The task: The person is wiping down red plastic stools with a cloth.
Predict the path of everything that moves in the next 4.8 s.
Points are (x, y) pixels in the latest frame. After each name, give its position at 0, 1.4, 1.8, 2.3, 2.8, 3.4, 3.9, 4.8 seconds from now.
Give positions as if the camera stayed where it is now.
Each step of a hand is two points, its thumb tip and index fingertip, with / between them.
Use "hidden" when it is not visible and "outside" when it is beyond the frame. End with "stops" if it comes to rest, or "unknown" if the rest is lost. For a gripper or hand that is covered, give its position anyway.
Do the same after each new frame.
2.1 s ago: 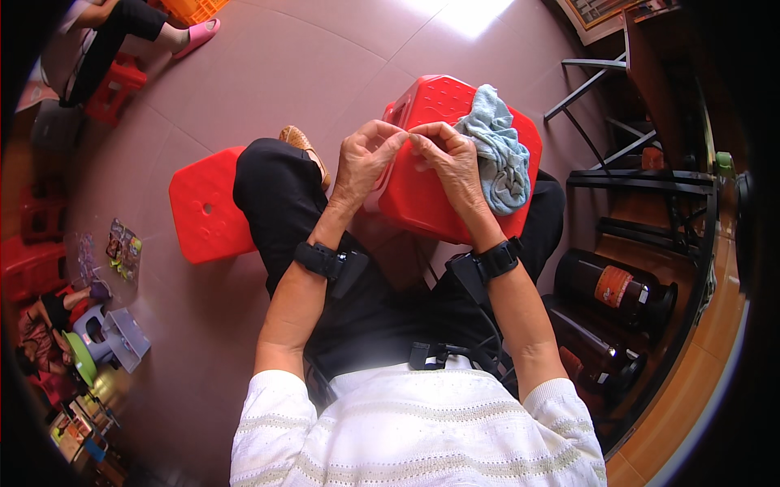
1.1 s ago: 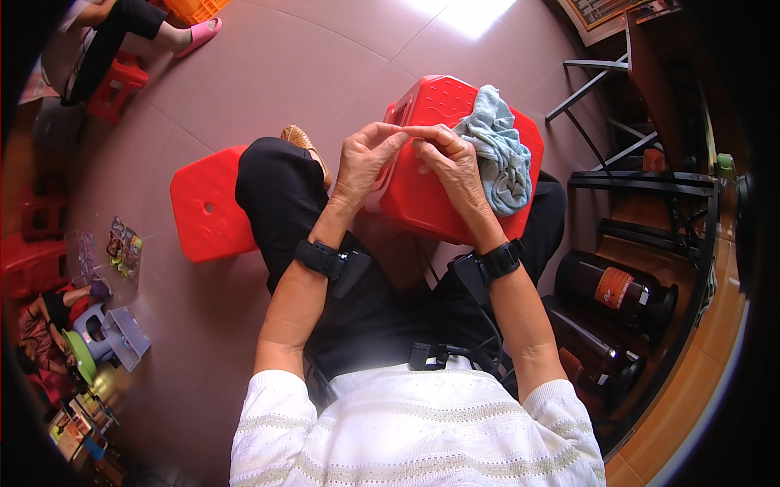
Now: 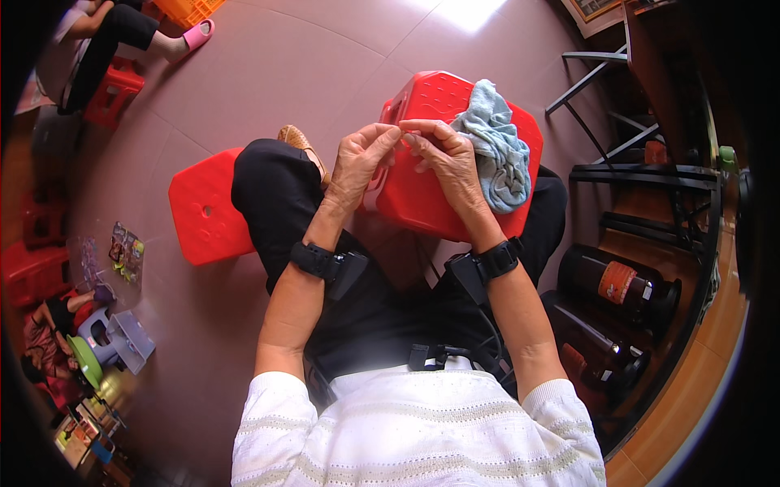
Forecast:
left hand: (394, 132)/(403, 135) (392, 136)/(394, 141) (392, 137)/(392, 139) (392, 137)/(395, 139) (385, 130)/(397, 140) (385, 116)/(394, 147) (324, 87)/(349, 123) (379, 110)/(391, 149)
right hand: (411, 138)/(405, 129) (406, 145)/(398, 134) (409, 150)/(398, 134) (407, 150)/(398, 135) (407, 149)/(399, 134) (392, 134)/(388, 129) (328, 134)/(374, 111) (564, 70)/(559, 71)

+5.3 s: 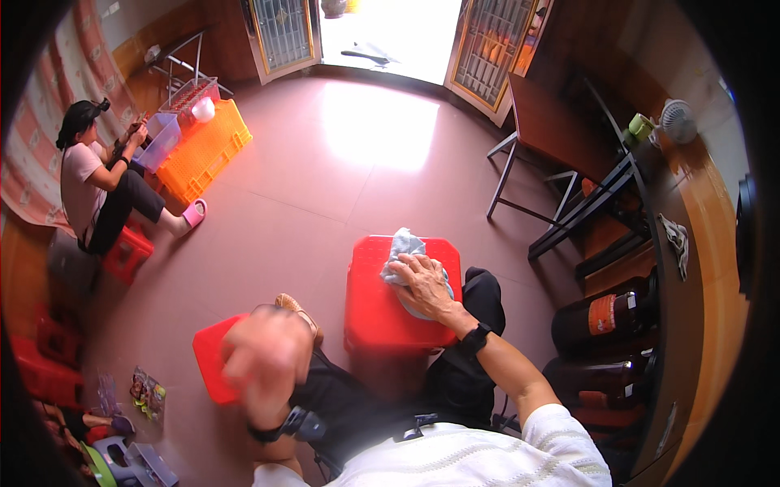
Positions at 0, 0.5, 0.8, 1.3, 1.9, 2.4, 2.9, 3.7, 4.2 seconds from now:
light blue cloth: (408, 264) (411, 261) (403, 263) (407, 263) (407, 263) (400, 267) (355, 315) (390, 233) (434, 239)
left hand: (224, 355)/(254, 355) outside outside outside outside (274, 303)/(302, 290) (304, 294)/(320, 290) (339, 289)/(325, 273) (343, 295)/(328, 276)
right hand: (395, 289)/(392, 268) (399, 286)/(394, 266) (391, 290)/(388, 270) (395, 289)/(391, 268) (396, 291)/(392, 269) (392, 305)/(383, 277) (331, 331)/(326, 325) (352, 226)/(359, 228) (409, 224)/(413, 230)

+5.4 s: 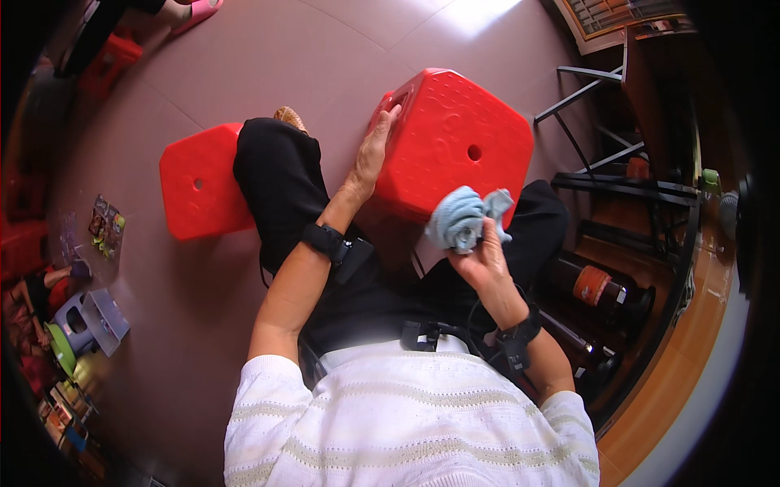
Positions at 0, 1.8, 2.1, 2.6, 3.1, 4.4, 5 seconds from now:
light blue cloth: (466, 219) (527, 150) (455, 141) (466, 85) (516, 139) (531, 118) (531, 204)
left hand: (383, 112)/(398, 109) (400, 102)/(415, 112) (396, 101)/(406, 108) (402, 103)/(413, 109) (409, 120)/(410, 116) (395, 103)/(412, 116) (402, 118)/(415, 126)
right hand: (482, 213)/(470, 208) (510, 180)/(530, 145) (438, 200)/(446, 146) (452, 101)/(461, 68) (499, 164)/(517, 132) (531, 107)/(533, 104) (531, 207)/(541, 189)

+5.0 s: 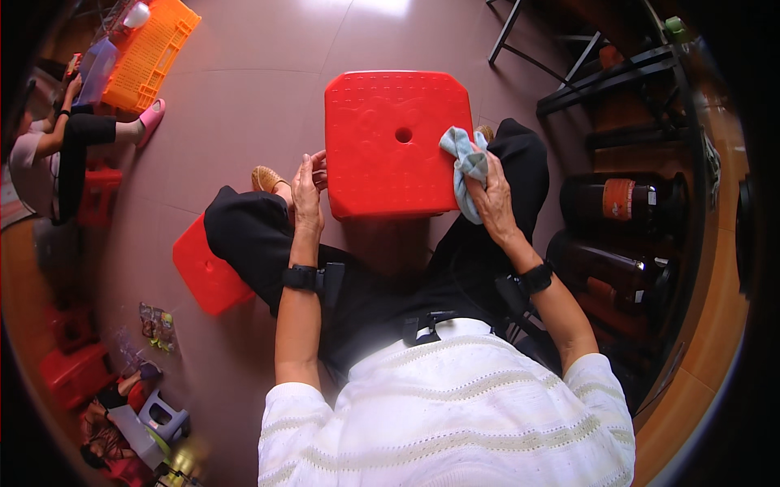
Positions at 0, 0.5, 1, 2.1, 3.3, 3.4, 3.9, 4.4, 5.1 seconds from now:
light blue cloth: (467, 169) (452, 192) (350, 181) (394, 90) (432, 107) (430, 117) (469, 126) (497, 141) (483, 104)
large red plastic stool: (399, 142) (399, 142) (399, 142) (399, 142) (399, 142) (399, 142) (399, 142) (398, 141) (387, 121)
small red plastic stool: (211, 267) (211, 267) (211, 267) (211, 267) (207, 253) (207, 255) (213, 248) stops
left hand: (304, 155)/(325, 151) (304, 159)/(323, 157) (291, 160)/(315, 157) (191, 237)/(202, 216) (211, 275)/(230, 265) (211, 278)/(228, 271) (202, 232)/(226, 204) (338, 128)/(342, 134) (308, 113)/(323, 123)
right hand: (467, 173)/(473, 147) (447, 221)/(465, 178) (359, 227)/(330, 204) (386, 84)/(389, 69) (424, 102)/(439, 86) (425, 107)/(439, 92) (468, 122)/(472, 106) (504, 122)/(482, 124) (486, 85)/(468, 85)

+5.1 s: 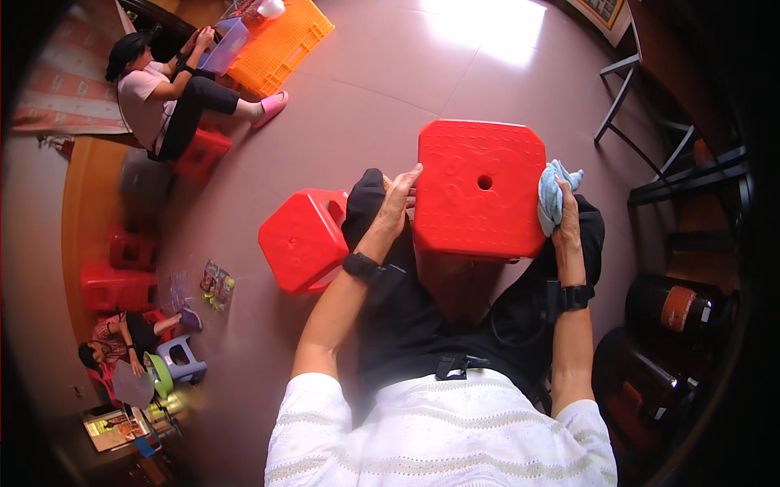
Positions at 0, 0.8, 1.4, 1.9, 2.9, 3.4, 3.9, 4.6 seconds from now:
light blue cloth: (555, 194) (558, 208) (565, 218) (564, 211) (566, 223) (569, 224) (566, 227) (672, 294)
large red plastic stool: (480, 186) (485, 189) (488, 194) (485, 189) (489, 191) (496, 189) (494, 187) (529, 172)
left hand: (416, 165)/(426, 176) (418, 171)/(423, 176) (424, 173)/(427, 175) (424, 164)/(431, 170) (413, 172)/(416, 180) (420, 178)/(426, 181) (418, 182)/(425, 180) (355, 183)/(388, 182)
right hand: (559, 178)/(547, 173) (569, 191)/(555, 186) (578, 202)/(559, 193) (576, 193)/(560, 191) (572, 205)/(555, 199) (573, 211)/(559, 201) (575, 211)/(553, 203) (676, 293)/(671, 256)

